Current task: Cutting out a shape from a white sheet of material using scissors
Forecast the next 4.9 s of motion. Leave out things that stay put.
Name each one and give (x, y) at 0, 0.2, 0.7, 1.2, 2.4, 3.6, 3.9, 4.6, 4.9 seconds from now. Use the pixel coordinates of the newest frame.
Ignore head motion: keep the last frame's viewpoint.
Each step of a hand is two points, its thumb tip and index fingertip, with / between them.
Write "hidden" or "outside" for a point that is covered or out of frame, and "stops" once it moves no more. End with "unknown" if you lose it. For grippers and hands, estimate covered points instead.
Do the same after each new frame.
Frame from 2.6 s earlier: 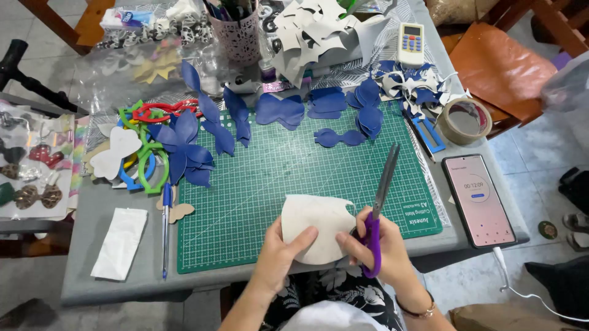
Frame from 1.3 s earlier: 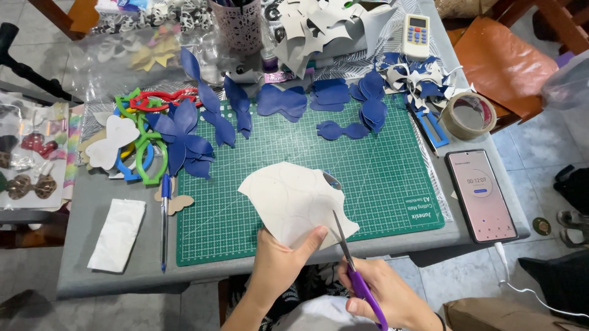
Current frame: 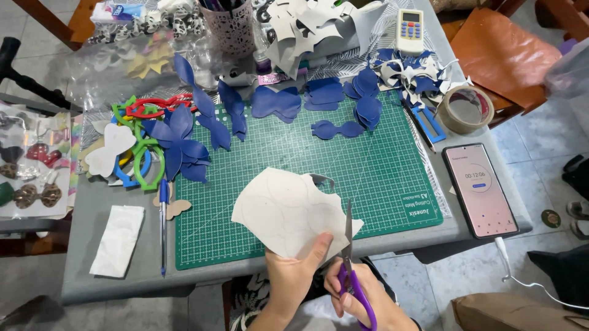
purple-handled scissors: (349, 265) (350, 265) (350, 264) (353, 264) (356, 265) (356, 268) (358, 270) stops
white sheet with traced outlines: (293, 211) (294, 215) (293, 217) (295, 214) (300, 217) (301, 223) (302, 225) (306, 231) (305, 234)
left hand: (330, 237)/(312, 216) (329, 238)/(309, 218) (327, 239)/(313, 222) (326, 238)/(314, 218) (328, 251)/(314, 224) (323, 265)/(315, 248) (320, 268)/(311, 254) (319, 277)/(314, 259) (316, 279)/(307, 262)
right hand: (341, 296)/(338, 293) (344, 299)/(335, 291) (346, 296)/(340, 294) (348, 298)/(352, 300) (342, 288)/(352, 298) (363, 304)/(365, 301) (365, 311)/(370, 305) (365, 315)/(373, 303) (366, 318)/(372, 304)

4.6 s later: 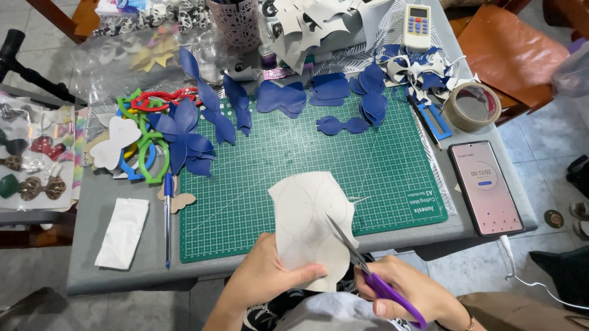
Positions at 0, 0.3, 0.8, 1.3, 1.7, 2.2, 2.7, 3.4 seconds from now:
purple-handled scissors: (365, 268) (364, 269) (363, 270) (366, 269) (370, 278) (371, 300) (370, 310) (373, 288)
white sheet with traced outlines: (313, 226) (312, 229) (312, 234) (312, 236) (320, 227) (320, 239) (321, 241) (330, 238)
left hand: (326, 272)/(320, 254) (322, 274)/(313, 257) (319, 280)/(307, 265) (317, 287)/(313, 240) (327, 230)/(316, 231) (328, 241)/(316, 247) (327, 243)/(320, 223) (331, 220)/(330, 219)
right hand: (373, 309)/(380, 298) (374, 313)/(379, 299) (375, 313)/(382, 298) (374, 312)/(386, 297) (353, 298)/(368, 296) (344, 299)/(347, 296) (351, 305)/(355, 310) (355, 293)/(355, 291)

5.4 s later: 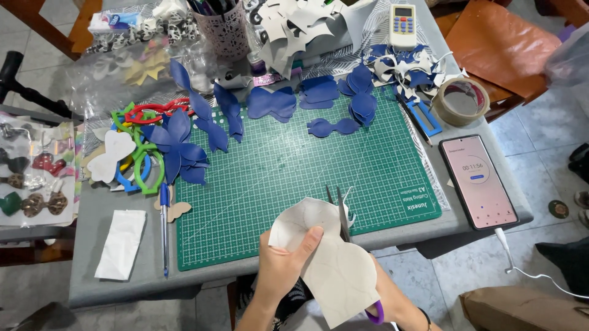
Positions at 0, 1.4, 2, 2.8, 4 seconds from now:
purple-handled scissors: (345, 230) (349, 258) (351, 259) (356, 257) (365, 258)
white sheet with traced outlines: (328, 257) (314, 250) (310, 250) (309, 242) (307, 251)
left hand: (319, 231)/(317, 225) (317, 229)/(315, 231) (318, 231)/(315, 237) (319, 237)/(309, 249) (321, 250)/(316, 252)
right hand: outside/(356, 328) (339, 286)/(344, 284) (337, 280)/(354, 286) (350, 283)/(366, 282) (364, 286)/(382, 281)

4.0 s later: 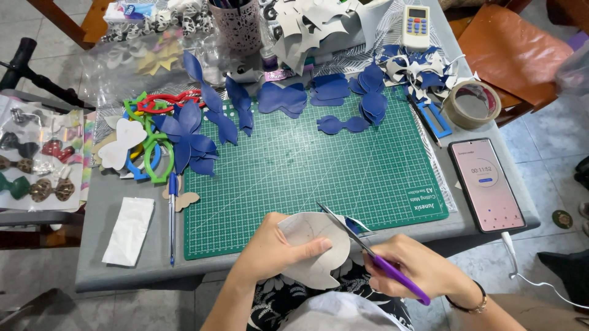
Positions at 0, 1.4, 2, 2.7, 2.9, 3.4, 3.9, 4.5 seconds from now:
purple-handled scissors: (372, 255) (361, 238) (376, 235) (371, 222) (357, 231) (355, 239) stops
white sheet with traced outlines: (315, 245) (324, 234) (306, 234) (306, 179) (312, 177) (312, 176) (318, 175) (320, 175)
left hand: (329, 244)/(323, 245) (336, 213)/(333, 217) (333, 223)/(288, 214) (326, 212)/(333, 200) (335, 209)/(329, 194) (320, 206)/(312, 202) (324, 208)/(305, 199) (324, 209)/(303, 204)
right hand: (369, 281)/(388, 278) (343, 258)/(354, 260) (372, 263)/(390, 259) (355, 248)/(368, 256) (338, 253)/(354, 261) (343, 269)/(364, 261) (347, 272)/(360, 258) (349, 274)/(364, 261)

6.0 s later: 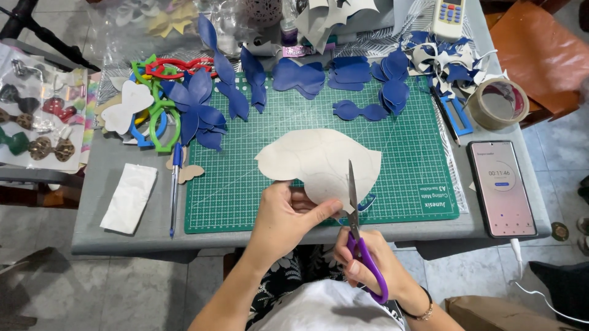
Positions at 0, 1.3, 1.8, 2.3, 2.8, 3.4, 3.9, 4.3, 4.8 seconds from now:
purple-handled scissors: (355, 234) (363, 232) (367, 236) (368, 235) (374, 235) (361, 228) (365, 230) (369, 234) (369, 235)
white sheet with traced outlines: (324, 164) (333, 166) (340, 170) (341, 170) (350, 175) (351, 171) (351, 174) (353, 178) (357, 181)
left hand: (340, 205)/(329, 189) (341, 209)/(322, 206) (337, 207)/(319, 184) (339, 209)/(330, 180) (340, 207)/(338, 180) (340, 203)/(339, 180) (338, 204)/(336, 183) (338, 207)/(333, 188) (342, 218)/(350, 157)
right hand: (347, 264)/(349, 264) (362, 265)/(363, 261) (362, 269)/(373, 266) (366, 270)/(376, 261) (368, 271)/(383, 264) (362, 263)/(360, 263) (364, 264)/(373, 260) (366, 268)/(377, 262) (372, 271)/(380, 259)

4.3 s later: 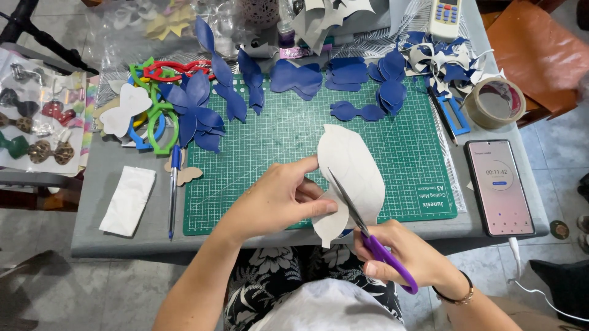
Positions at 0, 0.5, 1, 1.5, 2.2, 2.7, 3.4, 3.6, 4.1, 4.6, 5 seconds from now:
purple-handled scissors: (366, 235) (366, 236) (369, 235) (365, 235) (350, 246) (351, 251) (358, 248) (359, 248) (356, 241) (354, 238) (360, 236)
white sheet with traced outlines: (350, 179) (354, 182) (353, 185) (345, 190) (332, 184) (332, 183) (346, 176) (349, 176) (350, 177) (346, 177) (353, 179)
left hand: (335, 208)/(330, 189) (339, 219)/(347, 159) (334, 224)/(349, 158) (335, 204)/(323, 172) (332, 205)/(334, 198) (332, 213)/(336, 205) (335, 192)/(341, 183) (338, 196)/(344, 187) (341, 202)/(344, 196) (336, 202)/(341, 192) (343, 204)/(348, 202)
right hand: (363, 269)/(375, 263) (369, 273)/(378, 260) (365, 274)/(385, 260) (354, 267)/(377, 258) (340, 270)/(344, 270) (335, 267)/(348, 271) (348, 269)/(345, 266) (361, 275)/(347, 265) (352, 273)/(341, 262) (349, 269)/(341, 263) (355, 267)/(343, 261)

